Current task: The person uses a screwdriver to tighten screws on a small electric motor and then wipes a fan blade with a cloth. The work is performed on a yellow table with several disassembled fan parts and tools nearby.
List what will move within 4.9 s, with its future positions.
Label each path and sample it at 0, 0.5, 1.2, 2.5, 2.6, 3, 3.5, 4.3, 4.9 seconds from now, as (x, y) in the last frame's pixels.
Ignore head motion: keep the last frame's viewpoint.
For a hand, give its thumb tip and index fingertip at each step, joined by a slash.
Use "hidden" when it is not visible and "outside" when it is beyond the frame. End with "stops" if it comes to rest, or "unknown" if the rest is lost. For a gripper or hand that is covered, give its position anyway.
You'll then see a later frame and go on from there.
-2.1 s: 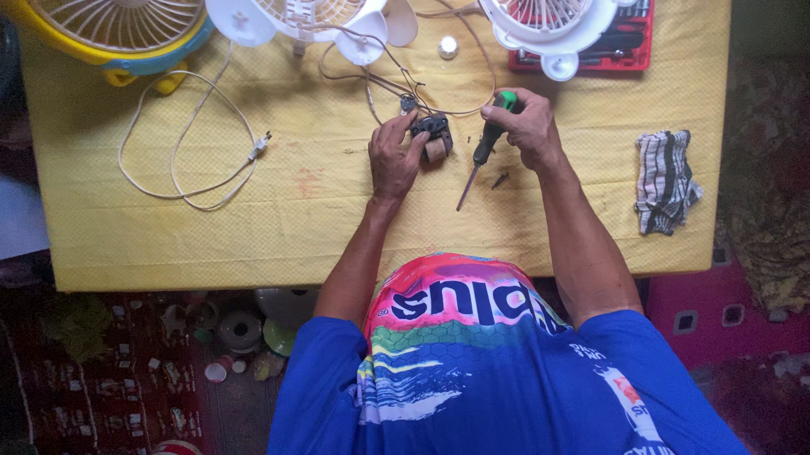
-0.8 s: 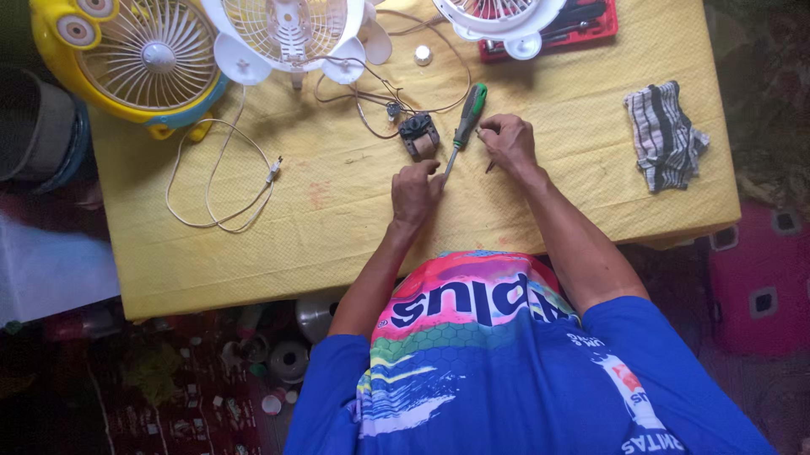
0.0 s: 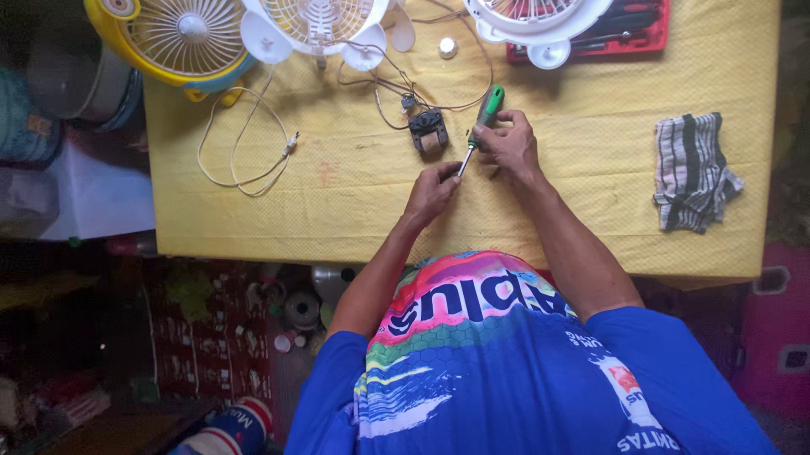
green and black screwdriver: (480, 129) (488, 120) stops
white and black panda fan front grille: (537, 13) (537, 13) (537, 13) (537, 13) (537, 13) (537, 13) (537, 13) (537, 13) outside
left hand: (458, 179)/(460, 166) (442, 156)/(425, 149) (445, 141)/(406, 113) (422, 155)/(405, 127) (424, 156)/(407, 129) (422, 148)/(409, 121) (420, 134)/(404, 115) (421, 136)/(407, 114) (413, 130)/(407, 124)
right hand: (477, 130)/(497, 117) (483, 130)/(498, 97) (489, 118)/(500, 98) (444, 141)/(436, 117) (444, 141)/(437, 118) (447, 131)/(442, 112) (447, 130)/(437, 111) (452, 133)/(443, 119) (504, 59)/(512, 30)

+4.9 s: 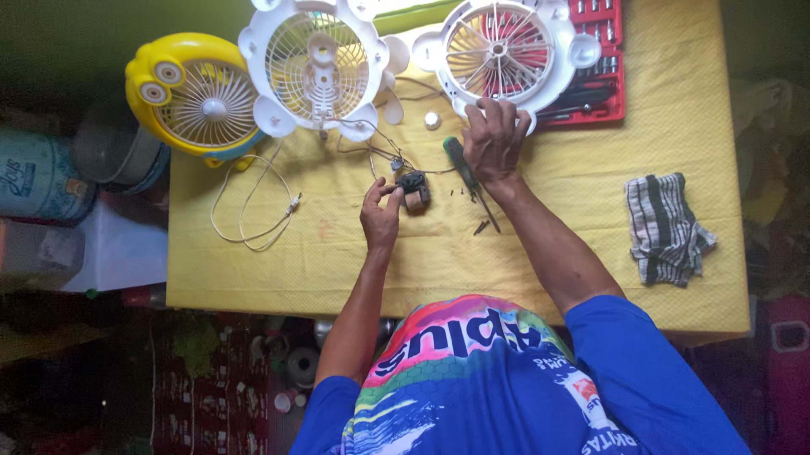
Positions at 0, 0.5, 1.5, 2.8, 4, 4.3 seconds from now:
white and black panda fan front grille: (499, 53) (496, 48) (457, 73) (459, 85) (419, 139) (428, 140)
left hand: (398, 191)/(393, 186) (397, 188)/(394, 181) (393, 153)/(370, 139) (397, 157)/(375, 135) (381, 189)/(386, 153) (398, 204)/(402, 157)
right hand: (466, 131)/(469, 109) (474, 115)/(468, 100) (521, 111)/(520, 84) (499, 142)/(516, 120) (477, 214)/(468, 194) (444, 174)/(460, 141)

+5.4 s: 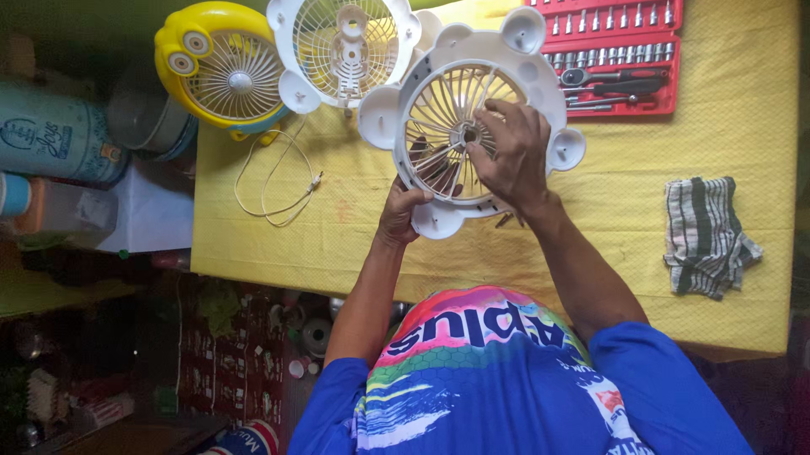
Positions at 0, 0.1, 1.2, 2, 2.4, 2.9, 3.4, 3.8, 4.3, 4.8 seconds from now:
small black electric motor: (430, 170) (430, 170) (430, 170) (430, 170) (430, 170) (430, 170) (430, 170) (430, 170) (452, 171) (451, 173)
white and black panda fan front grille: (471, 133) (471, 136) (480, 123) (494, 146) (520, 104) (510, 62) (522, 64) (511, 65) (542, 54) (542, 54)
left hand: (430, 196)/(432, 149) (430, 198)/(431, 150) (418, 161)/(418, 131) (468, 163)/(464, 134) (417, 142)/(407, 114) (379, 165)/(370, 151) (378, 177)/(374, 165) (373, 174)/(372, 164) (342, 134)/(341, 129) (318, 94)/(330, 100)
right hand: (471, 144)/(477, 113) (473, 147)/(475, 113) (492, 144)/(497, 112) (497, 146)/(478, 142) (520, 101)/(505, 87) (484, 71)/(489, 55) (493, 76)/(498, 60) (468, 87)/(474, 70) (411, 182)/(416, 161) (393, 125)/(404, 109)

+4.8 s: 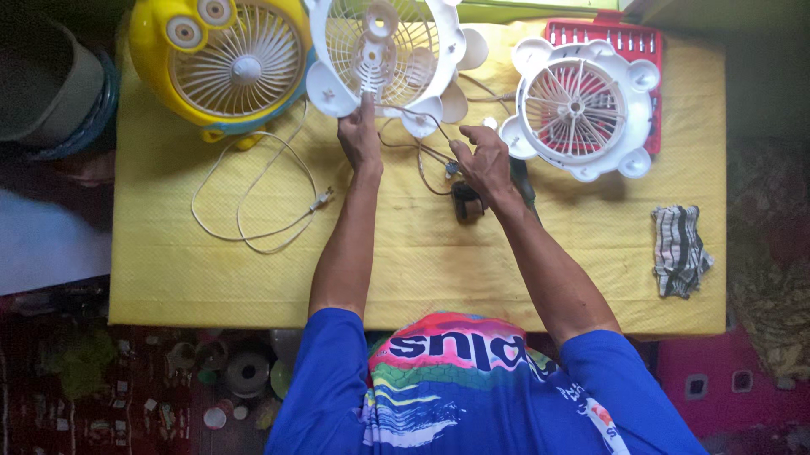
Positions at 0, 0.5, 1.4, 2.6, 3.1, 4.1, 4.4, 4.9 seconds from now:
white fan rear housing: (382, 48) (411, 34) (395, 28) (410, 50) stops
white three-blade fan propeller: (458, 76) (465, 68) (477, 55) (510, 131) (519, 161) (590, 219) (553, 206) (511, 203)
black and white striped cloth: (680, 250) (680, 250) (680, 250) (680, 250) (680, 250) (665, 245) (612, 226) (542, 211)
left hand: (367, 93)/(367, 101) (385, 92)/(390, 93) (388, 88)/(393, 91) (473, 141)/(453, 125) (506, 165)/(504, 155) (584, 218)/(584, 214) (547, 207)/(547, 200) (508, 206)/(507, 196)
right hand: (454, 143)/(463, 128) (459, 95)/(461, 80) (477, 80)/(487, 65) (529, 160)/(526, 157) (550, 186)/(545, 179) (672, 230)/(675, 218) (643, 213)/(645, 202) (546, 216)/(550, 199)

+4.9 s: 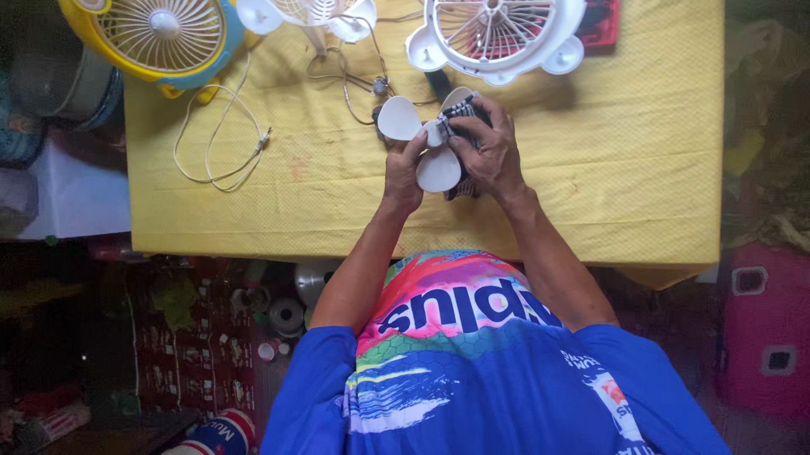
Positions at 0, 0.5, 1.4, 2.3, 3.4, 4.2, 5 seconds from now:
white three-blade fan propeller: (434, 133) (431, 137) (432, 128) (448, 61) (468, 43) (458, 64) (473, 74)
black and white striped cloth: (466, 136) (461, 126) (473, 126) (492, 46) (495, 56) (521, 65) (510, 86)
left hand: (422, 136)/(429, 125) (423, 138)/(426, 128) (423, 126)/(431, 124) (440, 60)/(442, 55) (460, 64)/(458, 37) (459, 85)/(465, 65) (468, 94)/(475, 69)
right hand: (453, 141)/(454, 122) (454, 122)/(459, 108) (474, 100)/(477, 80) (485, 47)/(485, 15) (493, 50)/(488, 24) (512, 31)/(511, 16) (498, 61)/(493, 47)

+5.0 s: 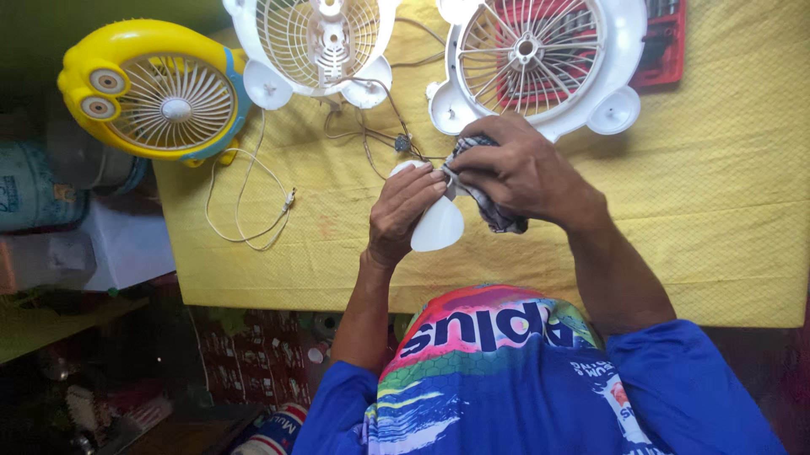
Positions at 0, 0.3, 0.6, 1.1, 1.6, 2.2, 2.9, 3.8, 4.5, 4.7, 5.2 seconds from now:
white three-blade fan propeller: (442, 185) (434, 184) (427, 174) (427, 166) (410, 162) (419, 163) (415, 163) (414, 157) (410, 153) (405, 153) (409, 160)
black and white striped cloth: (487, 181) (485, 185) (502, 176) (472, 130) (475, 135) (460, 135) (462, 132) (486, 141) (493, 134) (480, 134) (486, 123)
left hand: (440, 200)/(442, 184) (434, 196)/(422, 171) (428, 192)/(418, 164) (423, 171)/(422, 155) (402, 163)/(402, 150) (410, 162)/(418, 155) (404, 163)/(411, 154) (406, 158)/(407, 144) (401, 154)/(402, 139) (398, 154)/(400, 141) (401, 163)/(402, 148)
right hand: (463, 178)/(457, 163) (471, 182)/(466, 152) (502, 168)/(485, 139) (453, 163)/(454, 136) (464, 149)/(468, 122) (446, 163)/(454, 118) (445, 153)/(464, 113) (450, 169)/(438, 149) (451, 155)/(440, 141) (465, 141)/(465, 117) (466, 135)/(473, 105)

